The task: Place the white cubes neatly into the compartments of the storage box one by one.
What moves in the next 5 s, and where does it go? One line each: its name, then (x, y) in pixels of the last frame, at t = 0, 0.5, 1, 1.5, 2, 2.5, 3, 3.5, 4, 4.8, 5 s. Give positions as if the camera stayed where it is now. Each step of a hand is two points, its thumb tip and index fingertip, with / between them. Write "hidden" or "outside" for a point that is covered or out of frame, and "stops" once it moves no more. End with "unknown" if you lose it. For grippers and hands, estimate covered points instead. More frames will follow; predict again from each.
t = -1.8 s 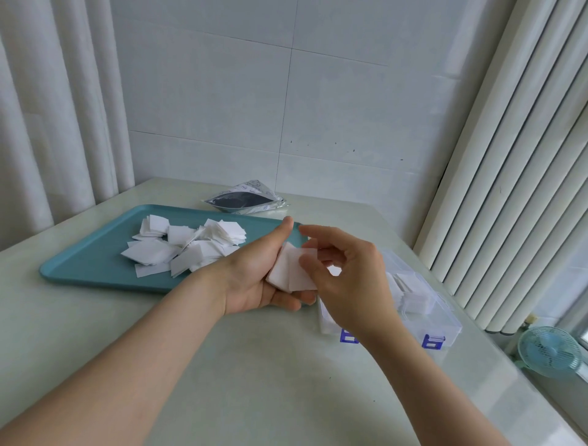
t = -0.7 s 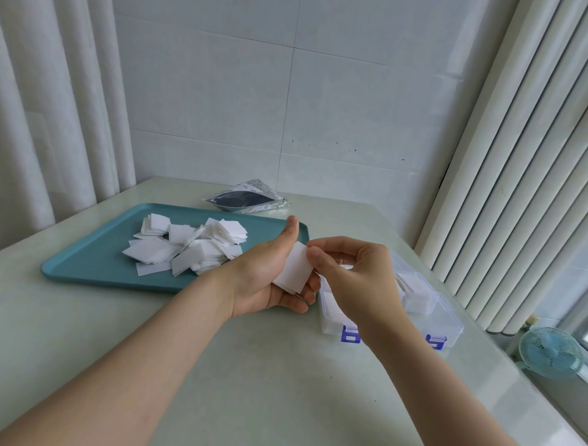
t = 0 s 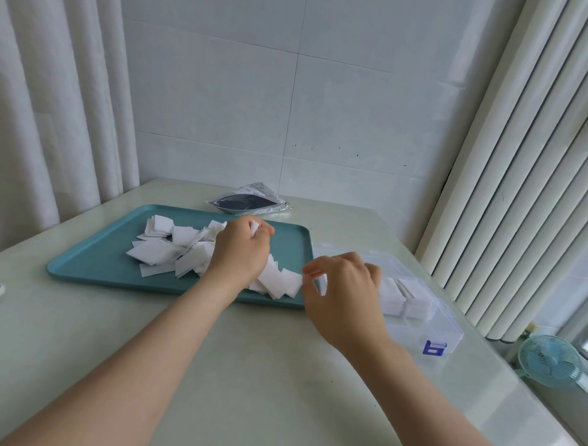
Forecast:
stack of white square pads: (254, 228) (238, 231) (245, 224) (269, 227) (252, 229) (252, 232) (272, 253) (279, 265) (286, 250) (348, 297) (346, 301)
single white square pad: (291, 282) (282, 286) (286, 249) hidden hidden hidden hidden hidden hidden hidden hidden
left hand: (259, 229)/(273, 233) (247, 234)/(247, 248) (260, 213)/(266, 232) (288, 220)/(303, 235) (271, 215)/(267, 222) (280, 222)/(271, 231) (271, 209)/(299, 244) (305, 260)/(314, 258) (309, 264)/(317, 260) (317, 288)/(331, 288) (318, 287)/(329, 285)
right hand: (311, 273)/(304, 270) (260, 282)/(277, 281) (304, 257)/(295, 242) (280, 245)/(284, 250) (289, 276)/(289, 270) (308, 276)/(298, 282) (294, 245)/(289, 249) (261, 288)/(276, 219) (297, 270)/(280, 245) (358, 282)/(331, 281) (353, 283)/(342, 275)

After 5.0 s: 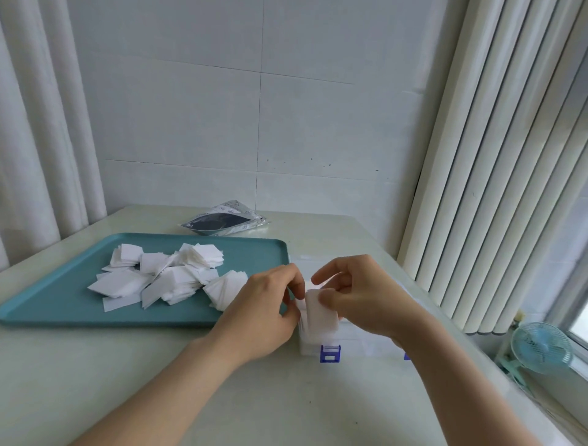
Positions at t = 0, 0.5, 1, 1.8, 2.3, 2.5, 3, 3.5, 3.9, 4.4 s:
stack of white square pads: (226, 289) (226, 289) (226, 289) (238, 285) (243, 283) (247, 280) (280, 289) (273, 287) (231, 254) (205, 253)
left hand: (292, 302)/(302, 298) (289, 301)/(311, 307) (302, 302)/(315, 305) (244, 290)/(219, 284) (225, 281)/(236, 284) (238, 280)/(244, 277) (284, 260)/(288, 274) (302, 276)/(304, 288) (252, 256)/(252, 247) (227, 254)/(225, 245)
right hand: (327, 293)/(315, 286) (306, 307)/(318, 297) (326, 299)/(324, 294) (303, 289)/(289, 282) (303, 296)/(288, 293) (303, 296)/(288, 294) (262, 305)/(276, 249) (263, 312)/(271, 261) (275, 291)/(279, 261) (235, 302)/(263, 298)

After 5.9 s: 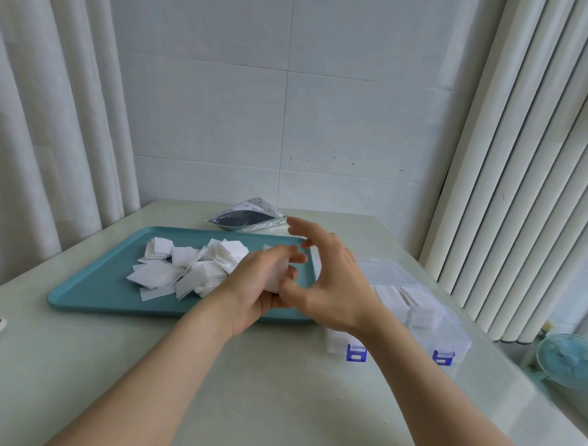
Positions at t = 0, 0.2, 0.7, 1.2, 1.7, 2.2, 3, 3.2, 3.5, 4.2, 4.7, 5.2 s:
stack of white square pads: (277, 274) (276, 285) (284, 266) (341, 270) (370, 319) (365, 324) hidden hidden hidden hidden hidden hidden
stack of white square pads: hidden hidden hidden (261, 280) (261, 280) (261, 280) (278, 283) (278, 276) (287, 253) (306, 272) (312, 274) (302, 283)
left hand: (297, 247)/(310, 260) (297, 276)/(301, 273) (313, 280)/(316, 280) (319, 293)/(322, 272) (325, 308)/(343, 322) (327, 310)/(344, 325) (270, 293)/(267, 289) (265, 286)/(268, 276) (283, 257)/(284, 260) (307, 274)/(324, 275) (328, 266)/(326, 273) (322, 275)/(331, 278)
right hand: (288, 280)/(287, 225) (267, 305)/(272, 243) (283, 292)/(273, 250) (353, 258)/(330, 253) (386, 311)/(368, 308) (375, 325)/(382, 315) (323, 280)/(318, 284) (318, 275)/(313, 279) (320, 266)/(315, 264) (318, 284)/(313, 236) (294, 299)/(310, 267) (285, 302)/(291, 256)

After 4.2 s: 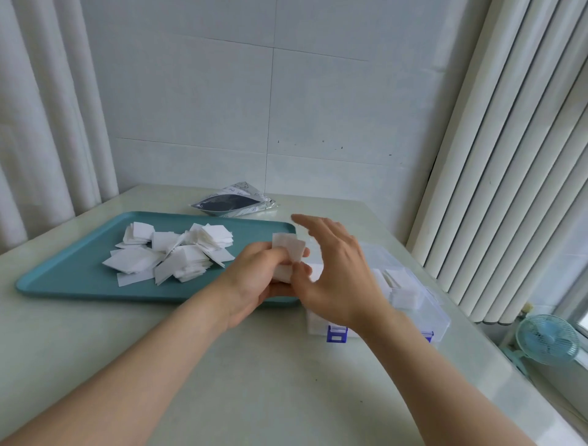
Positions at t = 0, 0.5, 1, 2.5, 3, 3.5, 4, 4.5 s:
stack of white square pads: (288, 255) (294, 257) (282, 265) (227, 250) (252, 249) (253, 256) (256, 248) (259, 249)
left hand: (289, 257)/(307, 258) (309, 248)/(308, 256) (303, 258)/(312, 261) (232, 222)/(234, 221) (247, 207)/(282, 239) (279, 218)/(298, 245) (281, 231)/(292, 240) (280, 255)/(290, 257)
right hand: (299, 267)/(294, 218) (275, 282)/(292, 250) (265, 285)/(272, 238) (280, 248)/(267, 230) (261, 242)/(255, 237) (273, 246)/(268, 228) (283, 250)/(261, 228) (273, 258)/(248, 220)

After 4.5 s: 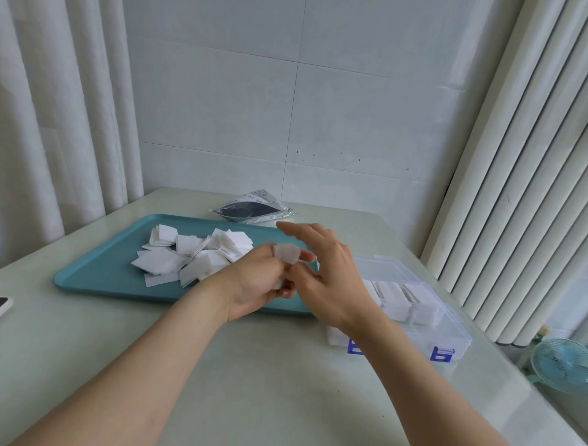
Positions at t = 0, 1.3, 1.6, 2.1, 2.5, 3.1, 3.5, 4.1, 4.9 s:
stack of white square pads: (286, 258) (379, 317) (379, 321) stops
stack of white square pads: (202, 266) (202, 266) (202, 266) (202, 266) (196, 260) (259, 261) (279, 241) (281, 249) (284, 257)
left hand: (305, 265)/(313, 267) (344, 301)/(362, 306) (346, 303)/(364, 312) (272, 266)/(278, 254) (220, 247)/(209, 247) (256, 240)/(267, 244) (273, 248)/(295, 231) (273, 261)/(285, 237) (279, 259)/(289, 250)
right hand: (299, 268)/(276, 230) (379, 305)/(372, 298) (368, 309)/(381, 299) (335, 276)/(328, 274) (289, 283)/(283, 284) (272, 277)/(278, 263) (288, 254)/(296, 236) (305, 243)/(300, 239) (289, 255)/(291, 244)

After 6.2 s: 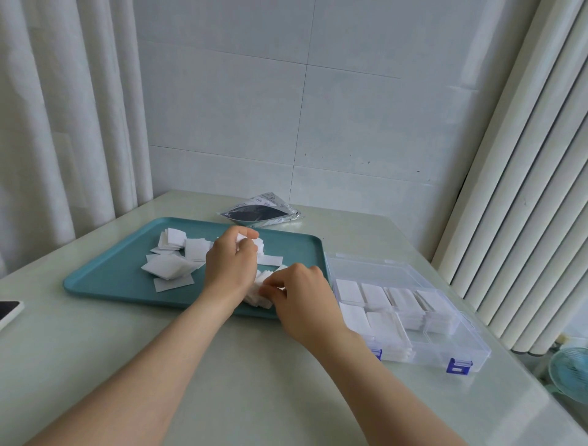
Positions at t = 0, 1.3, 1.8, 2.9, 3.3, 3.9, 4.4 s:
stack of white square pads: (250, 245) (283, 263) (291, 258) (346, 272) (391, 317) (383, 327) hidden
left hand: (242, 243)/(257, 235) (276, 230)/(296, 228) (292, 263)/(304, 267) (321, 288)/(334, 264) (348, 308)/(368, 321) (346, 311)/(364, 326) (275, 279)/(272, 268)
right hand: (269, 285)/(274, 298) (307, 257)/(289, 244) (284, 295)/(284, 237) (360, 253)/(338, 250) (401, 295)/(380, 290) (385, 317)/(389, 316) (352, 290)/(344, 290)

